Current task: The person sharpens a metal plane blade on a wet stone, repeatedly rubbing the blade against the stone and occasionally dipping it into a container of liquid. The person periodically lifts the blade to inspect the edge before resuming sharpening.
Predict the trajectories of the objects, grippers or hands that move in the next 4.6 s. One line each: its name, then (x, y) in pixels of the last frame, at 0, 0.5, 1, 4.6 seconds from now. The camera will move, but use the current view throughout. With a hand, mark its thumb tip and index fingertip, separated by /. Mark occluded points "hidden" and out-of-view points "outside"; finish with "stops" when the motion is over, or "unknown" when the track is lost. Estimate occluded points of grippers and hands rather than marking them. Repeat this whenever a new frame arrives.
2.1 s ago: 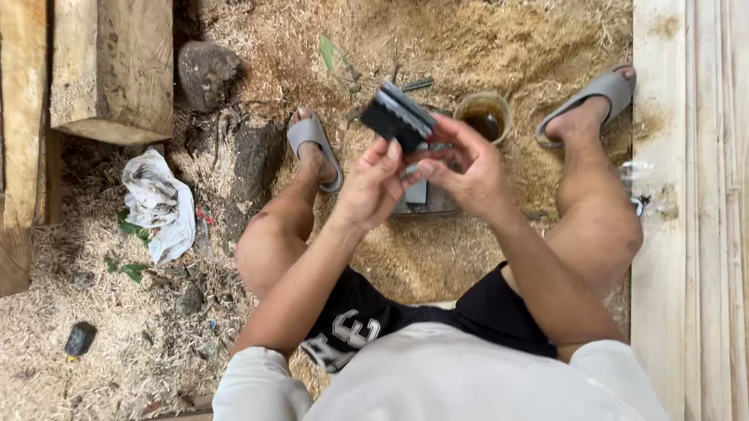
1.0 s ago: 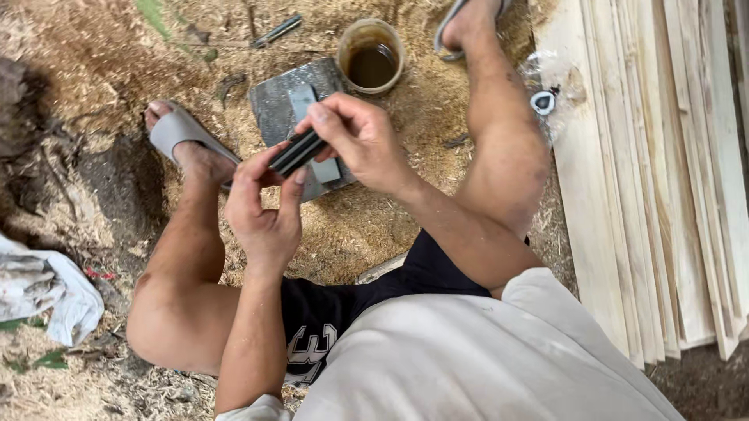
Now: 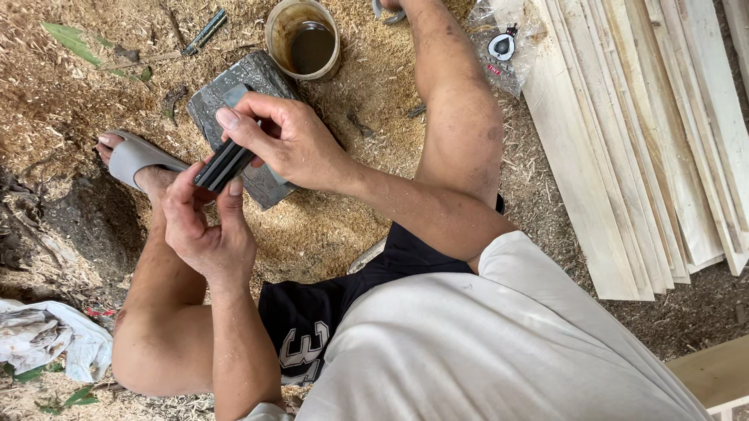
black holder with plane blade: (227, 163) (222, 161) (199, 194) (294, 150)
left hand: (237, 178)/(201, 170) (235, 175)/(197, 160) (104, 219)/(167, 192) (297, 170)/(280, 144)
right hand: (227, 124)/(232, 147) (229, 124)/(232, 143) (220, 215)/(198, 167) (289, 80)/(291, 96)

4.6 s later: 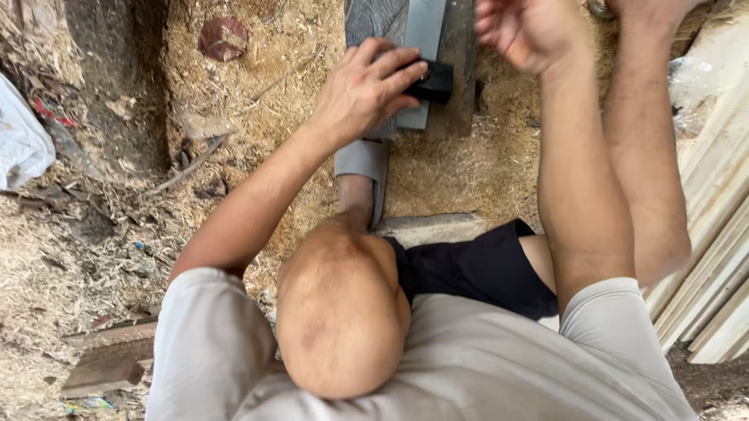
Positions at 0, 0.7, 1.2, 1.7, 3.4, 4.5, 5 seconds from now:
black holder with plane blade: (426, 81) (427, 26) hidden hidden hidden (417, 114) (417, 108)
left hand: (410, 104)/(419, 63) (406, 47)/(413, 19) unknown
right hand: outside/(462, 12) (432, 57)/(440, 30) (432, 54)/(439, 47) (437, 59)/(445, 55) (428, 72)/(436, 55) (419, 111)/(433, 84) (417, 109)/(432, 79)

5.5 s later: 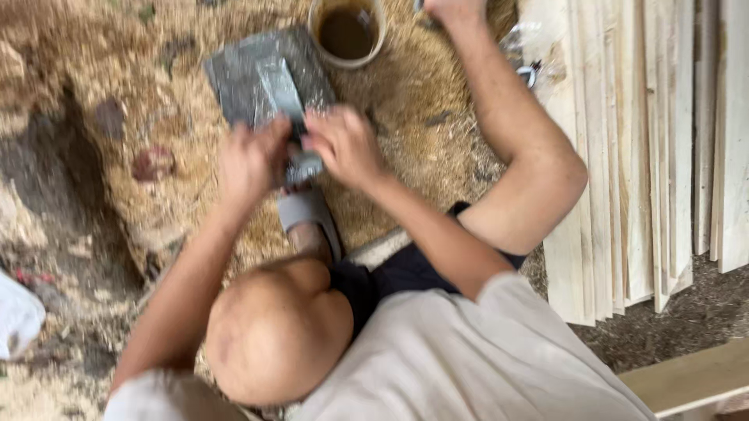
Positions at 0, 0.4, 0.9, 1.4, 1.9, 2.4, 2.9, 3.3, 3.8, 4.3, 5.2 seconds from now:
black holder with plane blade: (295, 134) (307, 154) (294, 122) (292, 90) (294, 75) (295, 89) (313, 119) (303, 96) (310, 124) (315, 155) (312, 154)
left hand: (290, 142)/(283, 118) (293, 149)/(291, 121) (285, 136)/(283, 106) (289, 125)/(285, 96) (289, 103)/(287, 84) (292, 106)/(292, 75) (303, 123)/(302, 91) (294, 109)/(296, 87) (295, 125)/(297, 101) (302, 140)/(308, 122) (283, 145)/(294, 110)
right hand: (298, 138)/(300, 111) (305, 153)/(305, 124) (304, 134)/(301, 108) (307, 119)/(304, 95) (307, 105)/(305, 83) (326, 111)/(322, 90) (330, 122)/(329, 102) (328, 114)/(322, 88) (324, 116)/(322, 95) (321, 145)/(316, 126) (313, 141)/(301, 114)

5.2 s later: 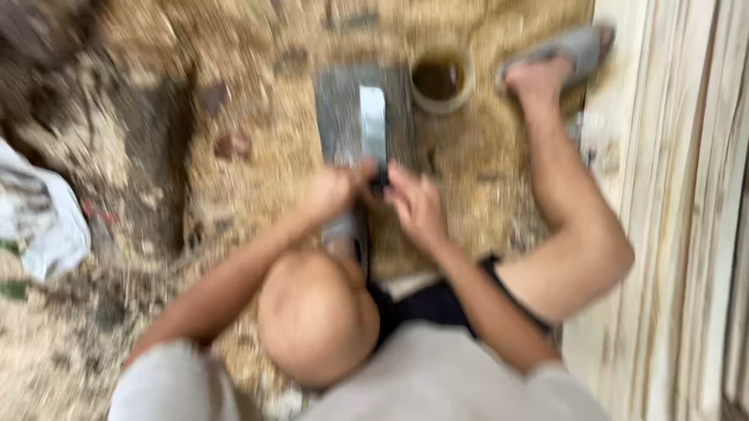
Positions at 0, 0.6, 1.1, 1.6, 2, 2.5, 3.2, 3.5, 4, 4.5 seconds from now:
black holder with plane blade: (378, 178) (373, 141) (371, 112) (372, 109) (373, 107) (371, 112) (374, 171) (381, 137) (371, 145) (364, 106)
left hand: (354, 164)/(374, 137) (362, 156)/(370, 132) (361, 141)/(366, 118) (360, 137)/(366, 118) (359, 134)/(370, 117) (362, 142)/(367, 118) (360, 163)/(370, 144) (358, 155)/(365, 130) (350, 144)/(360, 122) (365, 112)/(356, 81)
right hand: (384, 166)/(383, 141) (378, 154)/(378, 131) (377, 142)/(380, 122) (376, 141)/(381, 125) (371, 139)/(379, 122) (371, 141)/(378, 121) (377, 164)/(385, 143) (382, 155)/(391, 131) (377, 157)/(382, 135) (370, 126)/(376, 105)

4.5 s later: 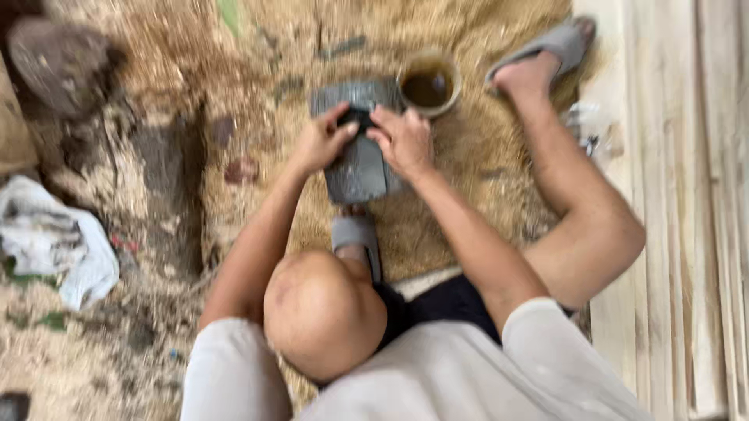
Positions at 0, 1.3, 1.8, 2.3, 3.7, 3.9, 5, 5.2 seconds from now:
black holder with plane blade: (357, 119) (352, 163) (358, 137) (346, 128) (361, 176) (352, 123) (359, 181) (350, 125)
narrow gray sharpening stone: (369, 153) (369, 153) (369, 153) (370, 168) (366, 143) stops
left hand: (359, 124)/(348, 97) (363, 171)/(351, 154) (367, 163)/(354, 139) (352, 142)/(340, 126) (366, 168)/(357, 146) (362, 145)/(353, 123) (362, 175)/(355, 154) (350, 146)/(345, 127)
right hand: (364, 137)/(368, 116) (370, 172)/(372, 160) (370, 168)/(369, 151) (364, 182)/(375, 143) (370, 178)/(372, 154) (367, 160)/(369, 138) (367, 180)/(369, 159) (362, 145)/(364, 123)

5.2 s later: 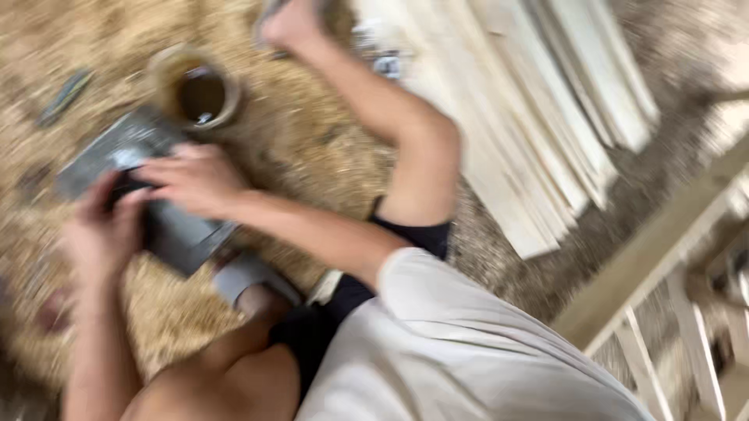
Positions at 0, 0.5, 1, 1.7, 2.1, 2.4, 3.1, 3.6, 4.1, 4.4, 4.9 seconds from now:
black holder with plane blade: (129, 187) (120, 182) (117, 188) (186, 216) (200, 223) (157, 191) (156, 190) (129, 174) (128, 169) (173, 202) (153, 198)
left hand: (153, 205)/(132, 187) (141, 208)/(115, 193) (135, 205)/(106, 189) (182, 212)/(154, 196) (194, 214)/(168, 194) (170, 192)/(144, 175) (172, 201)/(145, 186) (161, 198)/(132, 183) (157, 188)/(133, 172) (173, 210)/(153, 196) (159, 213)/(139, 198)
right hand: (156, 203)/(139, 179) (142, 208)/(119, 168) (141, 208)/(118, 169) (195, 213)/(180, 194) (200, 217)/(185, 195) (178, 199)/(162, 172) (178, 205)/(167, 181) (167, 199)/(155, 177) (144, 192)/(127, 157) (169, 207)/(151, 173) (165, 216)/(150, 181)

